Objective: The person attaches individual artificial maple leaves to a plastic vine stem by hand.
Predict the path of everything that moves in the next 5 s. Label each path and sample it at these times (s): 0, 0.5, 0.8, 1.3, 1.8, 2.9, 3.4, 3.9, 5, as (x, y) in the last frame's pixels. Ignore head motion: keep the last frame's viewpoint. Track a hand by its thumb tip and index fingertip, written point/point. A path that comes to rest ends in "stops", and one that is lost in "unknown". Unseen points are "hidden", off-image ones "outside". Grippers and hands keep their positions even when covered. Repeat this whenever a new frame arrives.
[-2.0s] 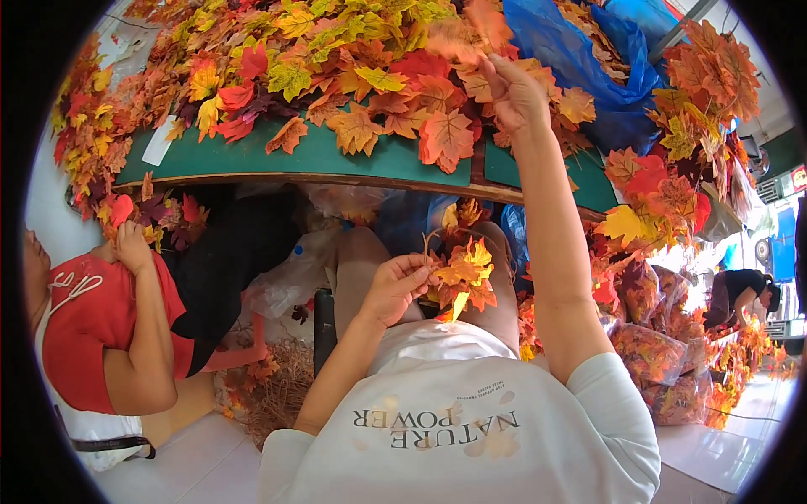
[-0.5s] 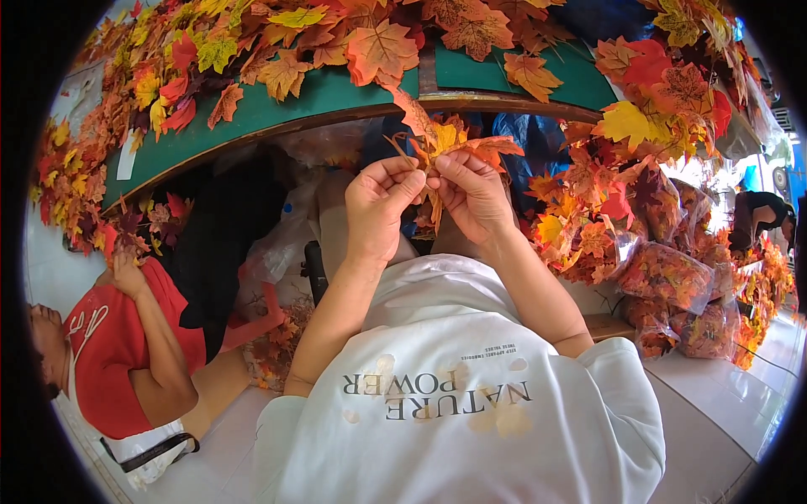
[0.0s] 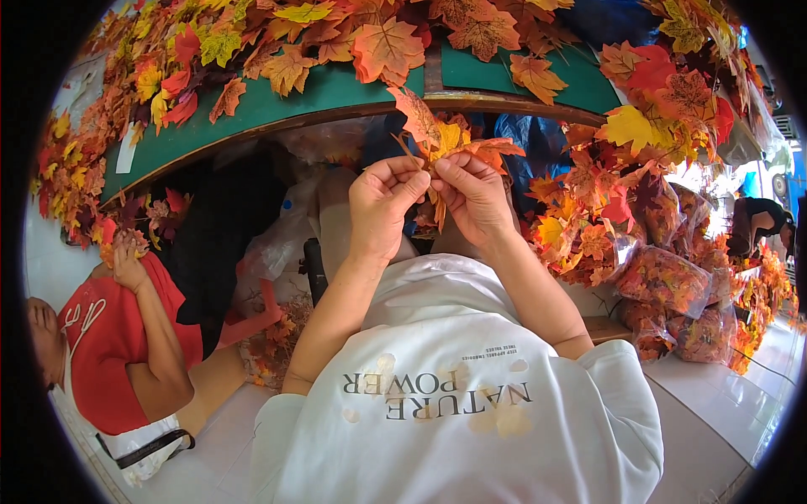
plastic vine stem with leaves: (436, 176) (439, 181) (439, 179) (445, 178) (444, 193) (432, 184) (442, 180) (446, 177) (449, 184)
orange veined maple leaf sprig: (448, 136) (461, 158) (465, 155) (466, 162) (457, 187) (446, 198) (451, 203) (459, 192) hidden
red and burgundy leaf sprig: hidden hidden hidden hidden hidden hidden outside outside (499, 143)
left hand: (426, 175)/(421, 163) (430, 176)/(426, 168) (426, 176)/(423, 167) (434, 183)/(430, 177) (424, 185)/(434, 190) (409, 185)/(418, 182) (417, 185)/(433, 172) (436, 179)/(436, 171) (452, 174)/(443, 160)
right hand: (449, 160)/(447, 159) (444, 174)/(447, 168) (445, 177)/(445, 174) (447, 185)/(447, 176) (431, 208)/(435, 191) (450, 29)/(435, 18) outside outside (474, 154)/(471, 146)

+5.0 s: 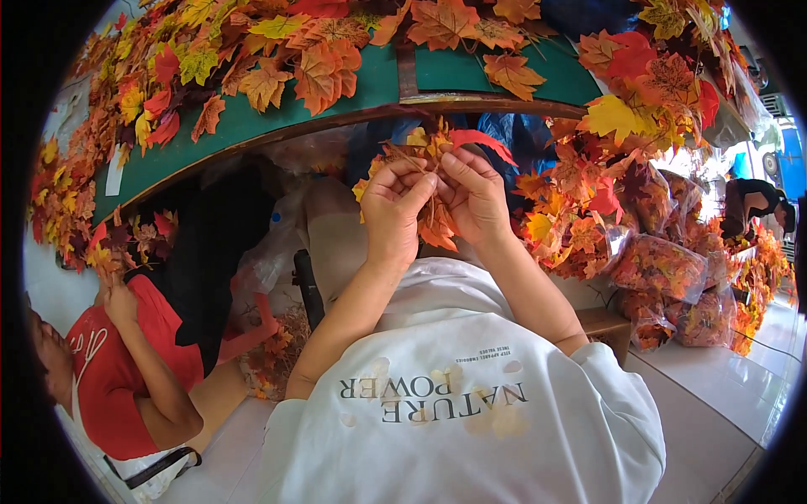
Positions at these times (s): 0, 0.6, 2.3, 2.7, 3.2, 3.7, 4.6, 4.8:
plastic vine stem with leaves: (429, 189) (430, 190) (408, 200) (412, 205) (419, 182) (421, 184) (445, 203) (446, 205)
red and burgundy leaf sprig: (477, 144) (476, 148) (410, 207) (433, 242) (425, 245) (426, 227) (412, 252) (412, 251)
yellow maple leaf sprig: hidden hidden hidden (278, 24) outside outside (428, 133) (427, 133)
left hand: (430, 179)/(421, 165) (431, 176)/(422, 163) (394, 186)/(399, 181) (417, 209)/(423, 197) (406, 201)/(410, 187) (412, 189)/(410, 177) (440, 167)/(436, 161) (448, 169)/(442, 163)
right hand: (452, 157)/(449, 149) (450, 162)/(450, 154) (409, 141)/(414, 135) (293, 14)/(291, 12) outside outside (461, 151)/(451, 149) (467, 149)/(455, 147)

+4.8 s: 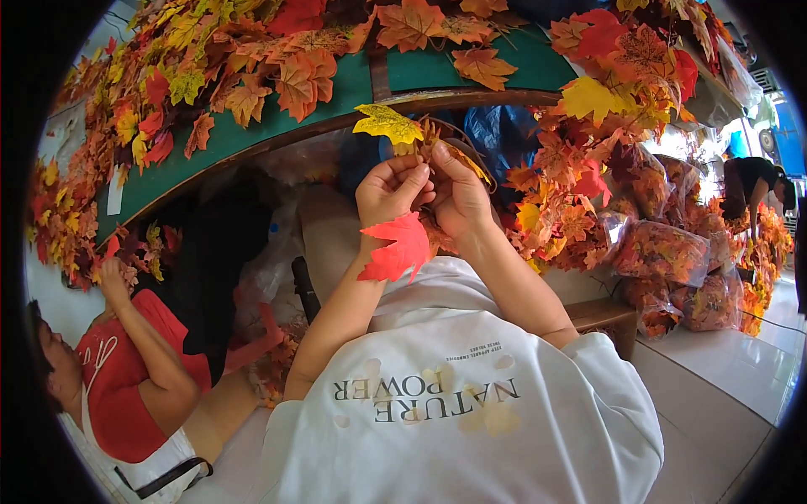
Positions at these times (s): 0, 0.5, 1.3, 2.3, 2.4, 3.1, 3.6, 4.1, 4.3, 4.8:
plastic vine stem with leaves: (426, 199) (424, 198) (422, 203) (411, 197) (413, 198) (395, 210) (391, 216) (392, 215) (395, 205) (402, 211)
red and burgundy leaf sprig: (396, 247) (396, 241) (385, 244) (380, 253) (382, 258) (406, 272) (396, 275) stops
yellow maple leaf sprig: (403, 131) (422, 127) (427, 131) (416, 148) (405, 150) (399, 193) (404, 201) (408, 198) (412, 189) (417, 192)
orange veined maple leaf sprig: hidden hidden hidden hidden hidden hidden (274, 53) outside outside outside
left hand: (424, 163)/(420, 159) (417, 159)/(412, 151) (418, 166)/(414, 154) (405, 177)/(400, 173) (412, 181)/(407, 179) (361, 183)/(366, 173) (367, 185)/(374, 176) (368, 182)/(376, 171) (371, 174)/(373, 160) (377, 171)/(379, 159)
right hand: (443, 143)/(432, 143) (435, 148)/(433, 152) (431, 162)/(425, 163) (421, 167)/(424, 150) (417, 162)/(415, 143) (373, 131)/(361, 115) (290, 43)/(291, 38) outside outside outside

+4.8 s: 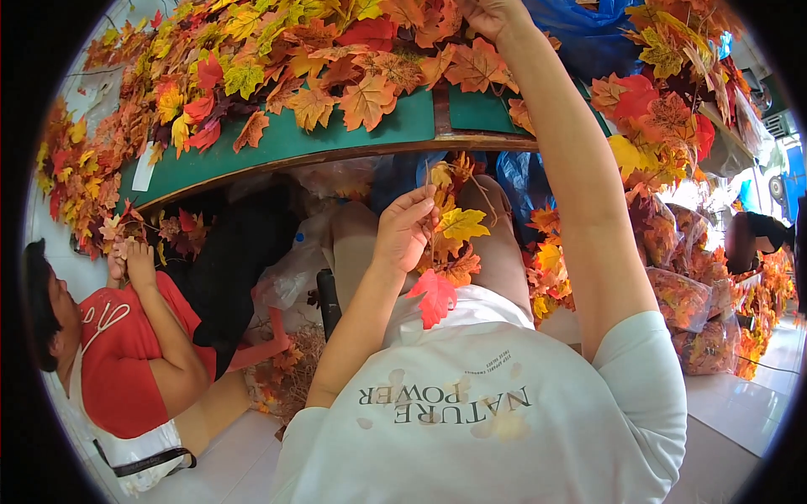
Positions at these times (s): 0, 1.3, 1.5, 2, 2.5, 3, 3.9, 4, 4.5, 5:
plastic vine stem with leaves: (446, 239) (453, 226) (456, 224) (455, 232) (459, 240) (453, 241) (446, 234) stops
red and burgundy leaf sprig: (432, 296) (433, 283) (432, 283) (431, 289) (432, 290) (428, 290) (422, 287) (419, 287) stops
yellow maple leaf sprig: (462, 224) (456, 226) hidden hidden hidden hidden (394, 241) stops
orange veined maple leaf sprig: (435, 18) (461, 142) (466, 146) (466, 166) (481, 181) (473, 193) (476, 239) stops
left hand: (428, 200)/(431, 189) (448, 182)/(445, 168) (449, 187)/(442, 171) (448, 197)/(444, 185) (460, 199)/(460, 184) (456, 214)/(457, 204) (451, 209)/(461, 220) (449, 207)/(460, 217) (458, 217)/(462, 230) (456, 222)/(462, 231)
right hand: outside (465, 163)/(460, 170) (459, 174)/(453, 177) (462, 193)/(459, 194) (473, 201)/(470, 198) (466, 214)/(460, 211) (446, 46)/(445, 48) (449, 43)/(449, 43) (423, 18)/(428, 10) (395, 28)/(407, 19)

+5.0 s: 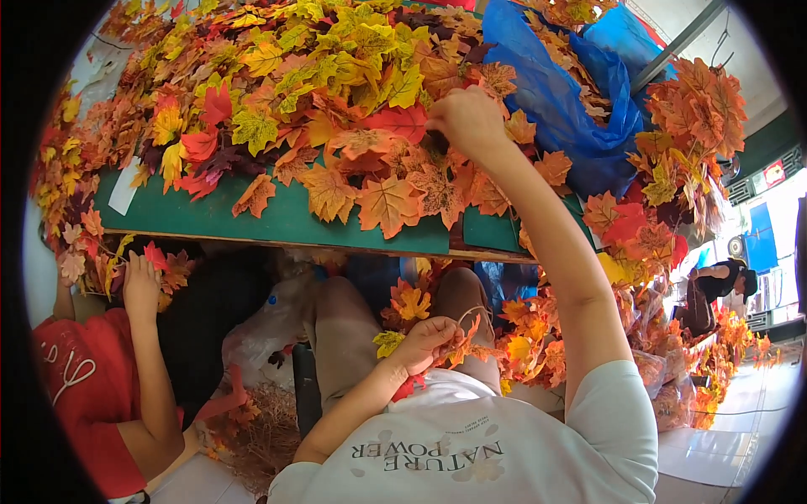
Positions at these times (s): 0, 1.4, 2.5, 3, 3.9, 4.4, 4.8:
plastic vine stem with leaves: (441, 340) (474, 348) (463, 343) (443, 339) (444, 349) (443, 337) (466, 346)
red and burgundy leaf sprig: (409, 384) (451, 399) (439, 394) (414, 380) hidden hidden hidden
yellow maple leaf sprig: (388, 343) (419, 372) (410, 362) hidden hidden hidden hidden
orange veined maple leaf sprig: (469, 348) hidden hidden (478, 347) (471, 373) (483, 352) hidden
red and burgundy leaf sprig: hidden (527, 305) (502, 303) (452, 342) (434, 368) (439, 358) (454, 365)
yellow-orange maple leaf sprig: hidden hidden (539, 151) (539, 151) (529, 137) (599, 138) (486, 301)
left hand: (452, 327)/(457, 334) (491, 323)/(488, 311) (473, 315)/(472, 305) (450, 327)/(455, 317) (453, 328)/(459, 321) (445, 321)/(452, 313) (474, 315)/(473, 307)
right hand: (429, 123)/(442, 115) (507, 308)/(500, 303) (485, 318)/(487, 308) (570, 191)/(571, 190) (543, 149)/(547, 140) (603, 127)/(602, 119) (468, 307)/(476, 292)

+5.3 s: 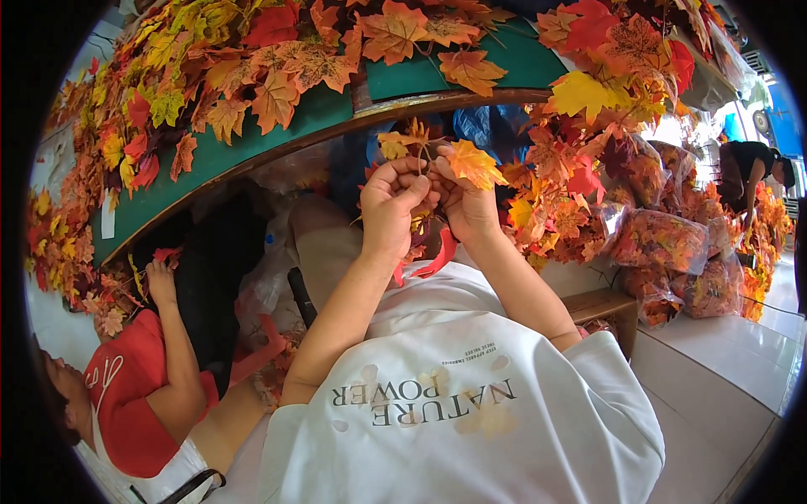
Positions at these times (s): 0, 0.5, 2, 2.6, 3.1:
red and burgundy leaf sprig: (431, 255) (428, 257) (413, 267) (413, 266) (403, 254)
yellow-orange maple leaf sprig: (448, 156) (448, 158) (439, 164) (447, 167) (460, 224)
left hand: (425, 174)/(421, 164) (429, 175)/(423, 164) (431, 187)/(421, 161) (431, 187)/(429, 168) (421, 208)/(437, 189)
right hand: (446, 160)/(447, 148) (445, 166)/(445, 154) (447, 177)/(446, 164) (443, 182)/(447, 169) (438, 215)/(435, 203)

